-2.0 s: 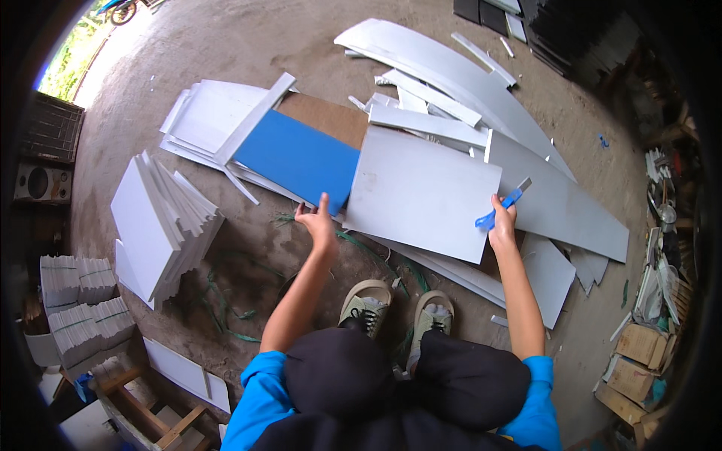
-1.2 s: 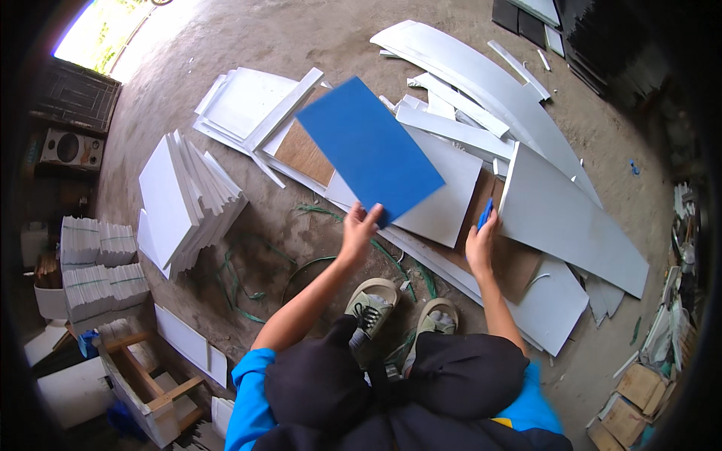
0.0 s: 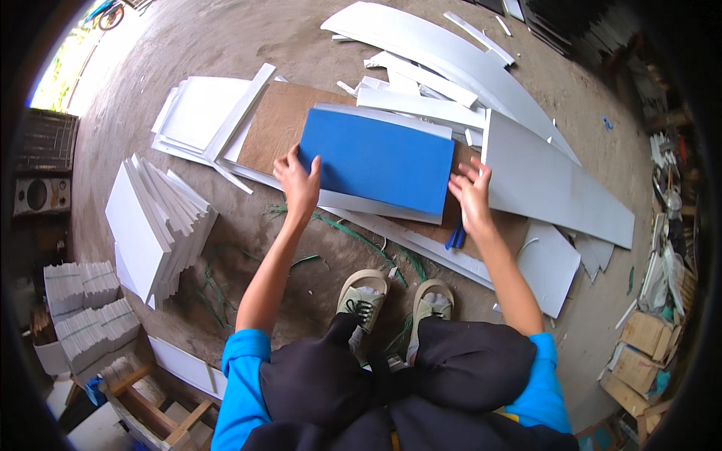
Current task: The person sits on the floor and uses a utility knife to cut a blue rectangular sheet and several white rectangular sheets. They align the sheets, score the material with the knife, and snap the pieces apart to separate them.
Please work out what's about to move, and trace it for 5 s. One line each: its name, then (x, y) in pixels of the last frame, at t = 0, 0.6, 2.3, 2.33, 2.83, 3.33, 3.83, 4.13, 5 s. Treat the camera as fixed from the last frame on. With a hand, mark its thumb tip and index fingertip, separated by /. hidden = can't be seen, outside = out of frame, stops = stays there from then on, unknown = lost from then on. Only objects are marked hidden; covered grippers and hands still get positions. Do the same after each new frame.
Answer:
blue rectangular board: (377, 160) (375, 173) (375, 176) (375, 177) (390, 136) (382, 172) (374, 175) (387, 122) (367, 169)
white rectangular foam sheets: (379, 162) (386, 163) (382, 162) (382, 163) (434, 136) (421, 184) (407, 187) (397, 152) (368, 182)
left hand: (317, 159)/(295, 145) (310, 186)/(296, 164) (313, 193)/(307, 198) (313, 193)/(308, 198) (329, 129)/(311, 110) (346, 144)/(331, 113) (349, 148)/(333, 111) (254, 129)/(220, 107) (304, 173)/(292, 157)
right hand: (457, 180)/(471, 163) (457, 190)/(467, 170) (439, 186)/(453, 169) (438, 186)/(453, 168) (502, 126)/(537, 106) (422, 143)/(418, 103) (405, 141)/(387, 100) (490, 96)/(488, 76) (440, 172)/(460, 149)

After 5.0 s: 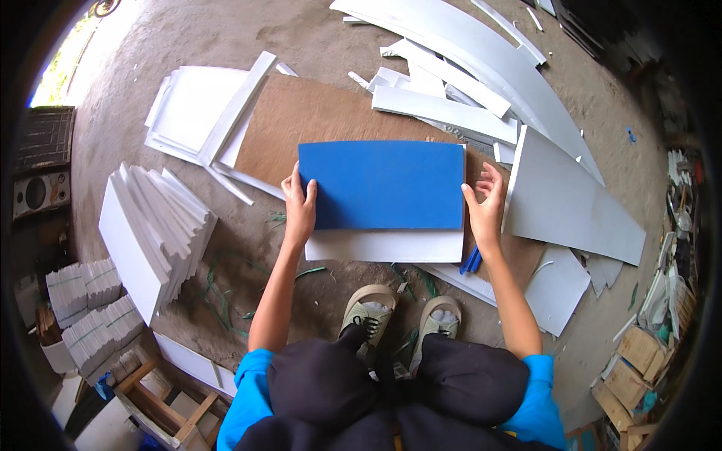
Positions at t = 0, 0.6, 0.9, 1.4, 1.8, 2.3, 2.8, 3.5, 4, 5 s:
blue utility knife: (473, 257) (473, 257) (473, 257) (473, 257) (489, 237) (502, 260) (611, 429) (603, 409) (578, 318) (471, 168)
left hand: (312, 182)/(297, 161) (313, 194)/(297, 167) (395, 170)/(382, 139) (438, 173)/(445, 147) (443, 174)/(434, 140) (472, 246)/(449, 181) (637, 378)/(646, 332) (629, 351)/(624, 331) (593, 259)/(582, 231) (452, 156)/(447, 138)
right hand: (463, 188)/(487, 165) (455, 192)/(468, 164) (453, 192)/(467, 162) (458, 196)/(470, 172) (468, 251)/(487, 233) (496, 263)/(509, 238) (584, 389)/(607, 352) (600, 357)/(579, 354) (568, 284)/(563, 274) (466, 173)/(473, 173)

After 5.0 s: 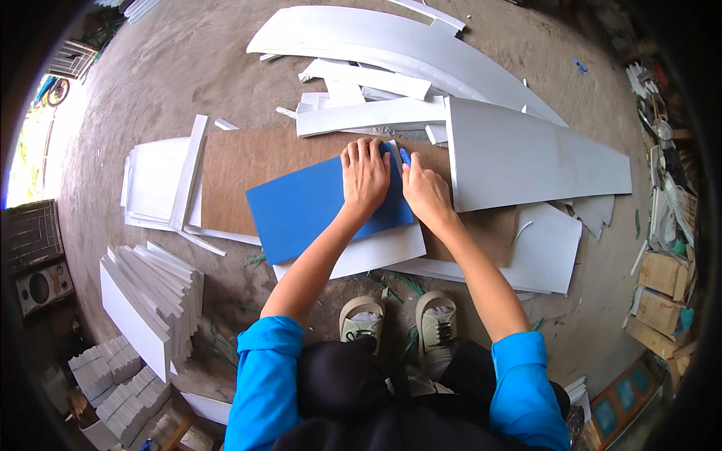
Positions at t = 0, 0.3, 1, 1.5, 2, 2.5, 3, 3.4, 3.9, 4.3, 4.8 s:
blue rectangular board: (329, 204) (329, 202) (331, 205) (335, 210) (330, 219) stops
white rectangular foam sheets: (336, 218) (335, 216) (336, 220) (341, 224) (336, 231) stops
blue utility knife: (406, 161) (396, 157) (420, 240) (410, 165) (392, 167) (417, 238) (414, 185) (390, 167) (422, 248) (425, 218) (392, 171)
left hand: (387, 155)/(377, 140) (385, 156)/(377, 142) (386, 151)/(380, 140) (383, 158)/(376, 148) (381, 167)/(373, 159) (381, 165)/(373, 157) (382, 163)/(372, 156) (381, 167)/(373, 159) (381, 162)/(372, 156) (380, 161)/(371, 155) (378, 168)/(369, 161)
right hand: (406, 167)/(414, 164) (397, 163)/(405, 159) (420, 245)/(426, 243) (405, 171)/(413, 170) (393, 174)/(401, 171) (417, 242)/(421, 237) (413, 190)/(421, 190) (390, 169)/(396, 170) (414, 235)/(414, 229) (425, 222)/(428, 220) (392, 178)/(398, 178)

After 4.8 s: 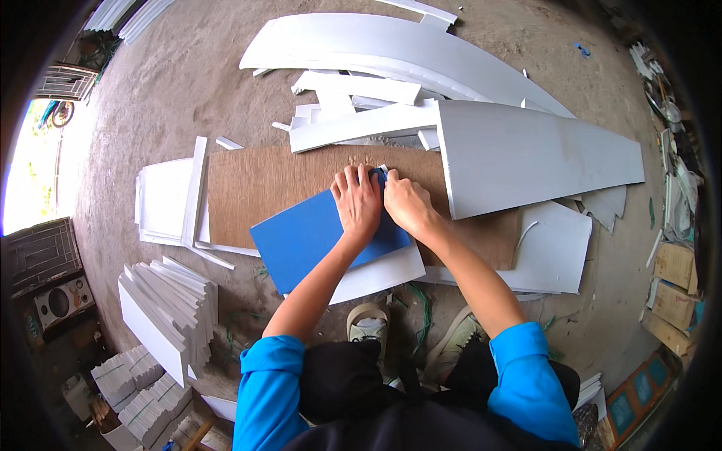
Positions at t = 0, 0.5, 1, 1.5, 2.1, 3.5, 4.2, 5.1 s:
blue utility knife: (388, 179) (390, 175) (402, 193) (420, 241) (430, 257) (430, 262) (409, 188) (419, 238)
right hand: (390, 185)/(397, 185) (391, 181)/(398, 181) (386, 180)/(392, 184) (412, 224)/(415, 222) (427, 253)/(428, 251) (423, 248)/(423, 245) (408, 198)/(415, 197) (411, 228)/(412, 226)

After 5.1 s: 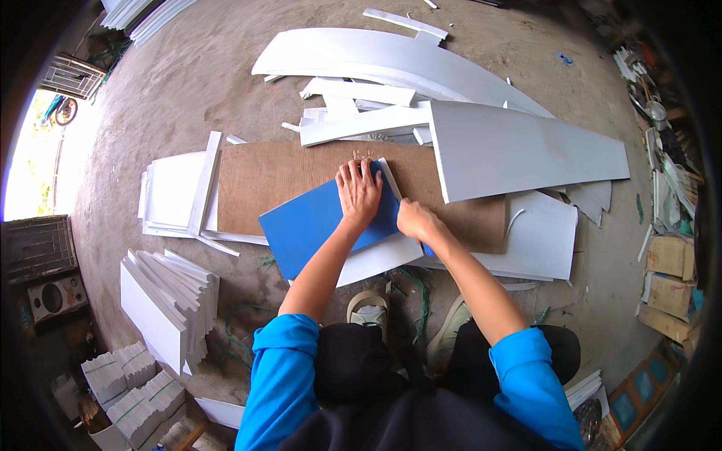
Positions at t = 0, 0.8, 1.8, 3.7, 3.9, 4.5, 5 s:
blue rectangular board: (331, 221) (330, 226) (355, 207) stops
white rectangular foam sheets: (340, 231) (340, 236) (369, 200) stops
blue utility knife: (414, 227) (423, 263) (450, 197) (415, 200) stops
left hand: (378, 173)/(368, 161) (371, 200)/(349, 165) (324, 159)/(297, 167) (362, 283)/(325, 241) (361, 285)/(329, 243) (353, 284)/(329, 244) (353, 280)/(328, 243)
right hand: (406, 218)/(408, 217) (413, 242)/(417, 239) (438, 191)/(447, 176) (376, 192)/(391, 158) (376, 190)/(393, 157) (373, 194)/(388, 161) (372, 193)/(387, 160)

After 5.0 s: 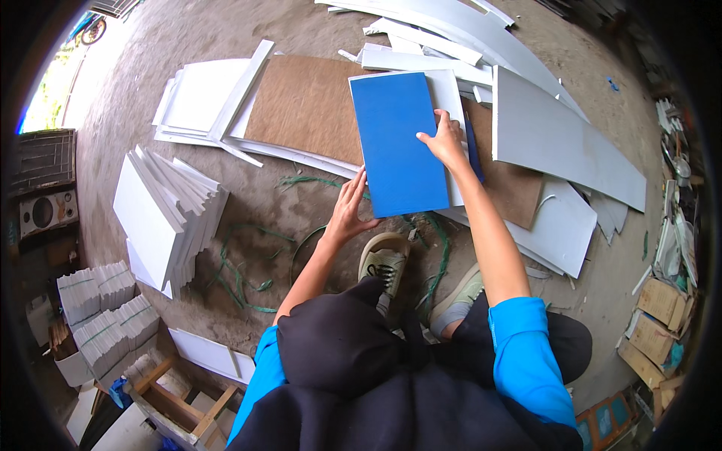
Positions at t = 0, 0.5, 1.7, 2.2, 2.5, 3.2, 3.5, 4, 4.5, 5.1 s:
blue utility knife: (474, 149) (474, 149) (469, 132) (476, 126) (440, 93) (439, 112) (458, 207) (458, 215) (458, 213) (458, 197)
left hand: (379, 218)/(366, 171) (411, 98)/(392, 69) (390, 130)/(353, 98) (399, 148)/(385, 110) (412, 141)/(418, 112) (424, 151)/(421, 115) (420, 150)/(418, 122) (429, 204)/(425, 154) (424, 223)/(434, 177) (425, 204)/(432, 162)
right hand: (417, 137)/(439, 111) (418, 140)/(440, 112) (472, 148)/(476, 125) (477, 129)/(478, 125) (439, 105)/(448, 105) (428, 109)/(434, 110) (446, 193)/(450, 193) (446, 193)/(448, 192) (442, 191)/(448, 192) (443, 185)/(448, 184)

